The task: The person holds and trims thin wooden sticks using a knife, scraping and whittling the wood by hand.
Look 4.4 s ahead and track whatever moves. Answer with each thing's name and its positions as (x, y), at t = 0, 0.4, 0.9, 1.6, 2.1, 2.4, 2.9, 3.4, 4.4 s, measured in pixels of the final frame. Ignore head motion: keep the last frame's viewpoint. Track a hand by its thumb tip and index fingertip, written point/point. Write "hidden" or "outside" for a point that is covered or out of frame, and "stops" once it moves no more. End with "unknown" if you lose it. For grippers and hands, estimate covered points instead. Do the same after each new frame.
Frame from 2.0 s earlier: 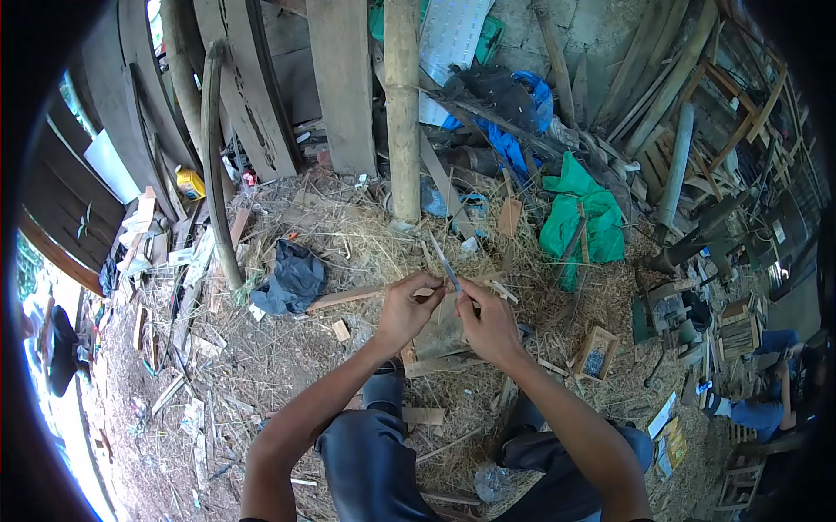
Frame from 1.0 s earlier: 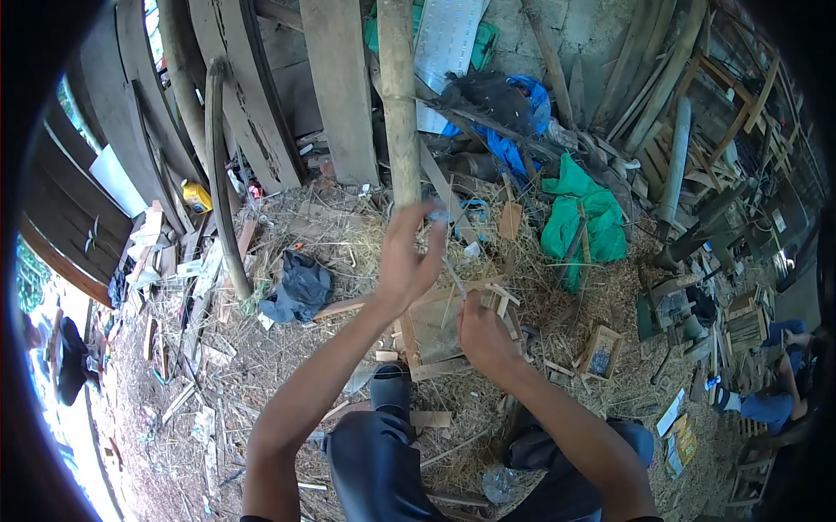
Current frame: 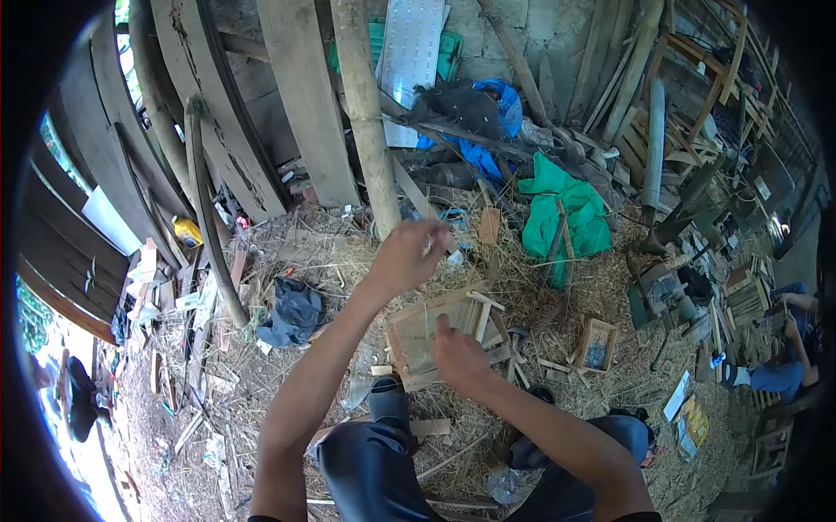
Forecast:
knife with dark handle: hidden hidden hidden (447, 310) (459, 322) (477, 264) (614, 249) (637, 243) (585, 274)
thin wooden stick: hidden hidden hidden (420, 328) (432, 316) (455, 223) (559, 236) (589, 274) (603, 276)
thin wooden stick: (426, 320) hidden hidden (422, 346) (422, 346) (422, 346) (422, 346) hidden hidden
left hand: (451, 241)/(446, 235) (444, 314)/(438, 303) (436, 311)/(430, 306) (378, 293)/(371, 298) (407, 292)/(401, 296) (454, 268)/(458, 259) (550, 310)/(549, 290) (559, 353)/(558, 325) (567, 365)/(575, 321)
right hand: (439, 340)/(447, 329) (448, 344)/(455, 334) (437, 376)/(446, 365) (448, 321)/(439, 331) (451, 339)/(456, 344) (466, 295)/(462, 306) (581, 296)/(567, 282) (600, 276)/(591, 273) (607, 265)/(615, 272)

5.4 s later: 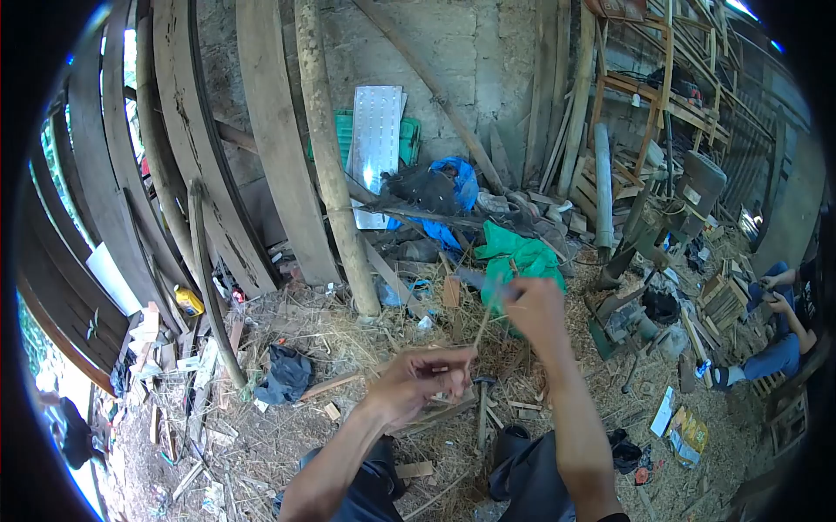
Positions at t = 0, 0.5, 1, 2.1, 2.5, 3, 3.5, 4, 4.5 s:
knife with dark handle: (494, 287) (542, 271) (529, 278) (439, 337) (448, 340) (443, 345) (438, 351) (450, 335) (501, 285)
thin wooden stick: (483, 324) (479, 333) (466, 335) (438, 328) (449, 324) (432, 320) (448, 331) (441, 323) (427, 322)
left hand: (461, 380)/(472, 351) (457, 379)/(461, 355) (453, 362)/(460, 345) (428, 352)/(438, 355) (428, 352)/(442, 333) (418, 345)/(432, 327) (427, 356)/(440, 334) (429, 344)/(429, 366) (412, 347)/(427, 325)
right hand: (503, 298)/(508, 296) (502, 293)/(497, 294) (482, 302)/(481, 308) (443, 344)/(460, 336) (449, 345)/(475, 343) (483, 312)/(497, 325) (448, 346)/(469, 344) (451, 340)/(476, 334) (493, 294)/(506, 312)

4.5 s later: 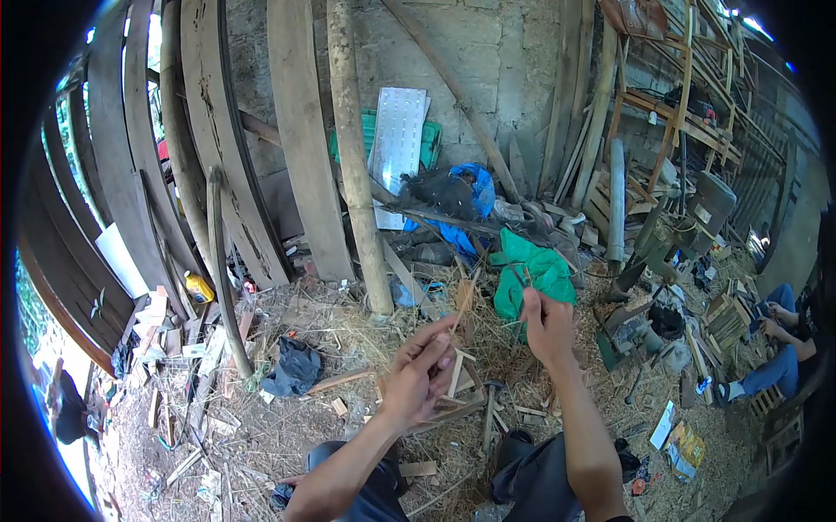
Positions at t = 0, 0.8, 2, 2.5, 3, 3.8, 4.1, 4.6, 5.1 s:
knife with dark handle: (528, 287) (486, 321) (471, 336) (489, 313) (517, 289) (536, 288) (507, 317) (548, 278) (483, 327)
thin wooden stick: (460, 317) (486, 330) (474, 324) (479, 329) (480, 326) (477, 323) (477, 322) (489, 327) (424, 319)
left hand: (445, 341)/(458, 321) (467, 352)/(479, 331) (460, 345)/(469, 330) (465, 347)/(480, 335) (464, 347)/(480, 335) (461, 344)/(478, 330) (460, 340)/(474, 331) (475, 351)/(483, 343) (431, 322)/(430, 319)
right hand: (520, 295)/(529, 314) (490, 327)/(509, 332) (481, 336)/(500, 342) (498, 317)/(514, 325) (525, 295)/(536, 311) (519, 300)/(519, 313) (493, 319)/(500, 326) (509, 305)/(498, 304) (467, 350)/(469, 343)

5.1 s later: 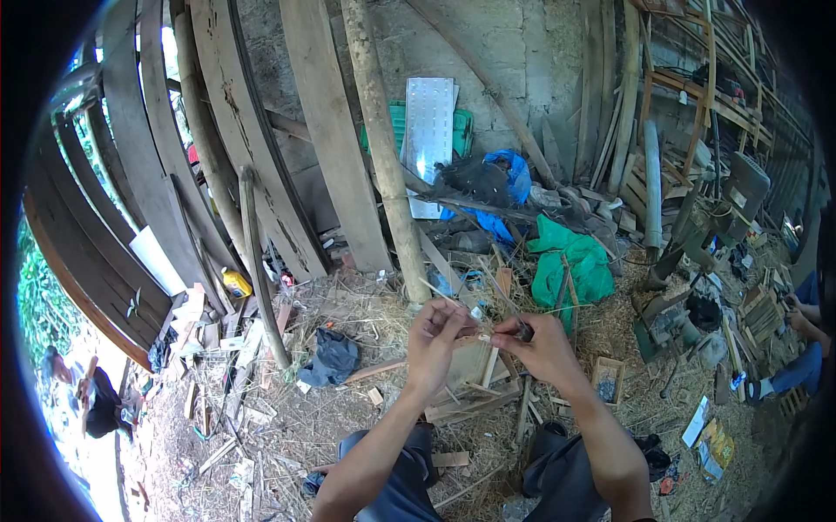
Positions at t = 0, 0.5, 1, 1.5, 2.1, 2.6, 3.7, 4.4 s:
knife with dark handle: (515, 317) (510, 311) (516, 309) (488, 317) (493, 315) (526, 289) (535, 285) (556, 275)
thin wooden stick: (455, 309) (447, 330) (476, 311) (507, 288) (511, 293) (504, 301) (508, 306) (494, 311)
left hand: (461, 311)/(460, 309) (441, 307)/(442, 297) (467, 331)/(473, 316) (481, 326)/(496, 309) (484, 332)/(499, 317) (485, 330)/(497, 313) (483, 333)/(497, 321) (479, 332)/(490, 320)
right hand: (498, 341)/(500, 334) (522, 324)/(528, 318) (528, 326)/(534, 319) (509, 325)/(515, 313) (512, 325)/(526, 321) (538, 302)/(546, 297) (541, 294)/(551, 298) (568, 285)/(577, 295)

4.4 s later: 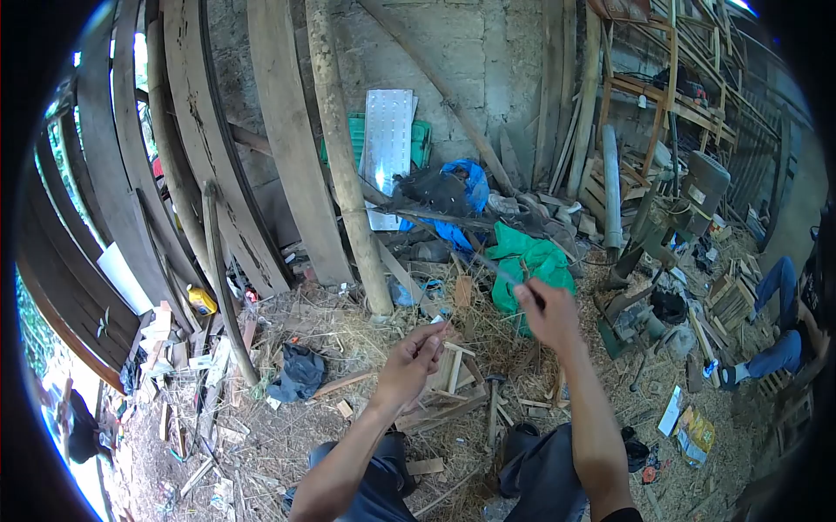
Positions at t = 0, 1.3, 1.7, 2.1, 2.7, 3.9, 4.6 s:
knife with dark handle: (511, 279) (498, 284) (499, 286) (457, 321) (497, 281) (497, 283) (486, 289)
thin wooden stick: (451, 317) (464, 320) (469, 318) (465, 303) (464, 315) (455, 327) (456, 330)
right hand: (522, 288)/(532, 298) (509, 295)/(521, 301) (509, 299)/(521, 306) (468, 331)/(483, 330) (500, 299)/(511, 303) (465, 319)/(464, 319) (462, 323)/(463, 322)

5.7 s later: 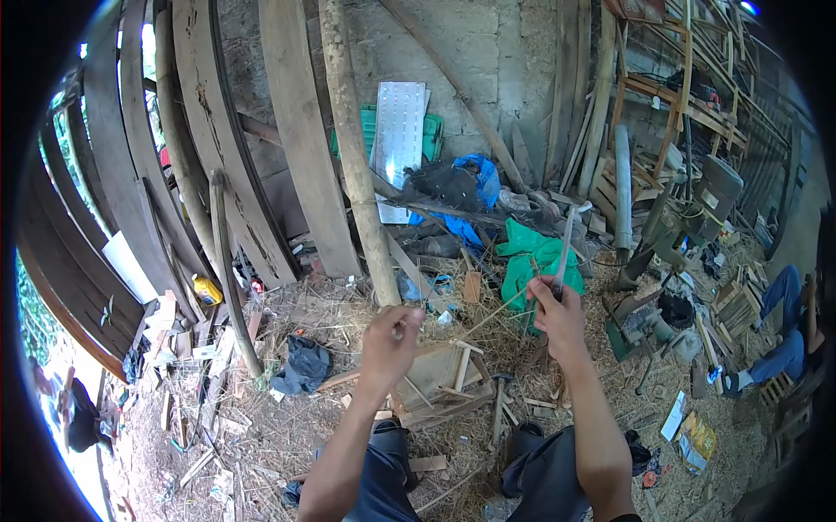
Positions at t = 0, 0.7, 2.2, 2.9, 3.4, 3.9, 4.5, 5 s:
knife with dark handle: (563, 261) (465, 325) (498, 285) (482, 313) (491, 294) (530, 283) (527, 279) (500, 271)
thin wooden stick: (498, 311) (456, 335) (444, 369) (443, 370) (446, 369) (456, 371) (456, 374) (484, 299)
left hand: (420, 311)/(416, 316) (459, 336)/(472, 319) (458, 338)/(472, 320) (449, 328)/(462, 316) (454, 333)/(469, 317) (470, 339)/(481, 345) (475, 341)/(482, 350) (453, 336)/(454, 337)
right hand: (537, 280)/(532, 285) (477, 333)/(489, 327) (508, 303)/(524, 308) (492, 319)/(516, 322) (507, 303)/(519, 307) (495, 323)/(485, 315) (490, 320)/(488, 320) (522, 291)/(514, 289)

